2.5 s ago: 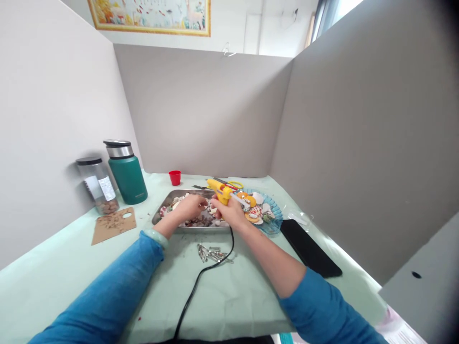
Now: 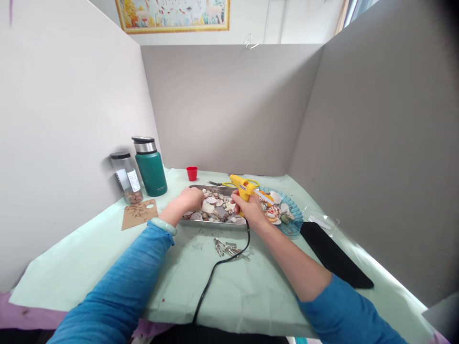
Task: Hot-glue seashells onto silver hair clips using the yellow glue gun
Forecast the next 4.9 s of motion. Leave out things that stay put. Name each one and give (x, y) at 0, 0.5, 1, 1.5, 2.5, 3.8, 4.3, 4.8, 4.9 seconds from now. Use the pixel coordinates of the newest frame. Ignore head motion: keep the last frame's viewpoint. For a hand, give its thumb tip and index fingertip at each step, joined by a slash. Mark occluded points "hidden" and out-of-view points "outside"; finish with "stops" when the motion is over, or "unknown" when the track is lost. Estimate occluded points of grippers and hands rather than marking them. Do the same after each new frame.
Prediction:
yellow hot glue gun: (244, 187) (244, 187) (246, 187) (246, 186) (251, 185) stops
small grayish seashell: hidden (221, 198) (230, 197) (232, 197) hidden hidden hidden hidden hidden
left hand: (198, 206)/(200, 208) (220, 201)/(221, 202) (230, 198)/(231, 195) (234, 203)/(232, 197) (218, 207)/(222, 207) unknown
right hand: (233, 195)/(235, 194) (231, 196)/(234, 194) (232, 196)/(235, 193) (233, 195)/(236, 193) (238, 193)/(242, 190) stops

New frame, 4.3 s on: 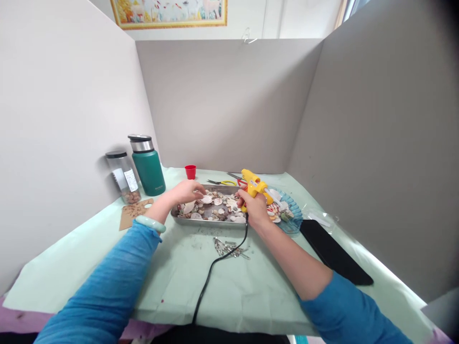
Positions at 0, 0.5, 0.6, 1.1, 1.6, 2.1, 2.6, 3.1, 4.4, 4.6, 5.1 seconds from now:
yellow hot glue gun: (253, 183) (253, 183) (253, 183) (253, 183) (251, 184) (245, 185) (236, 190) stops
silver hair clip: hidden hidden hidden (220, 245) (219, 199) (216, 190) (211, 190) stops
left hand: (202, 197)/(205, 196) (218, 220)/(221, 227) (217, 228)/(222, 235) (213, 242)/(216, 249) (221, 204)/(218, 205) (215, 191)/(213, 189) (212, 190)/(210, 188) stops
right hand: (240, 191)/(243, 188) (240, 191)/(243, 188) (239, 191)/(242, 189) (239, 191)/(242, 188) (238, 191)/(241, 189) (232, 193)/(233, 194) (228, 196)/(227, 206) (227, 198)/(229, 208) (226, 198)/(232, 215) stops

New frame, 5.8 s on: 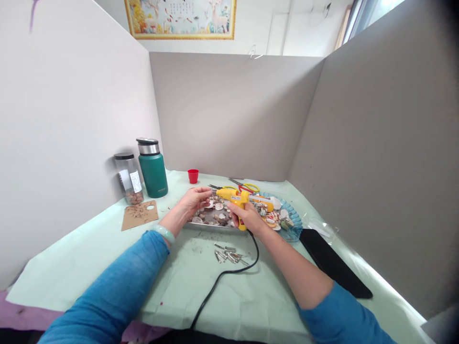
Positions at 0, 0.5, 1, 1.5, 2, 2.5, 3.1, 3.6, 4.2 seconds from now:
yellow hot glue gun: (236, 196) (236, 196) (236, 195) (236, 195) (236, 195) (247, 190) (245, 191) (245, 191) (251, 189)
silver hair clip: (212, 192) (212, 191) (212, 192) (212, 192) (213, 191) (226, 200) (230, 206) (231, 207) (240, 194)
left hand: (213, 193)/(210, 191) (213, 193)/(210, 191) (212, 193)/(210, 191) (213, 193)/(211, 191) (213, 193)/(211, 192) (224, 203)/(224, 201) (231, 206)/(226, 203) (231, 207)/(227, 204) (219, 218)/(225, 219)
right hand: (228, 204)/(234, 221) (228, 204)/(235, 221) (228, 204)/(234, 220) (227, 205)/(233, 220) (227, 204)/(233, 218) (233, 200)/(236, 198) (232, 203)/(234, 200) (233, 205)/(234, 201) (237, 200)/(240, 197)

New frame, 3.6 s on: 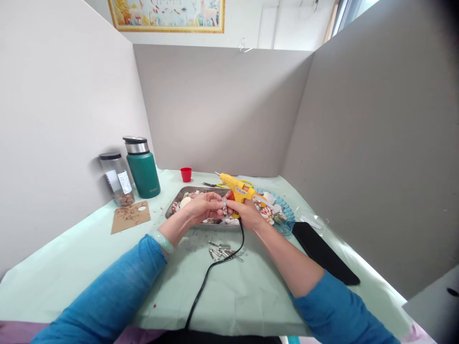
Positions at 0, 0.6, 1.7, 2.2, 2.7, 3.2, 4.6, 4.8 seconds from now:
silver hair clip: (224, 204) (233, 191) (233, 192) (232, 192) (230, 194) stops
left hand: (225, 205)/(221, 202) (213, 216)/(219, 217) (220, 213)/(219, 219) (224, 196)/(224, 193) (226, 197)/(224, 194) stops

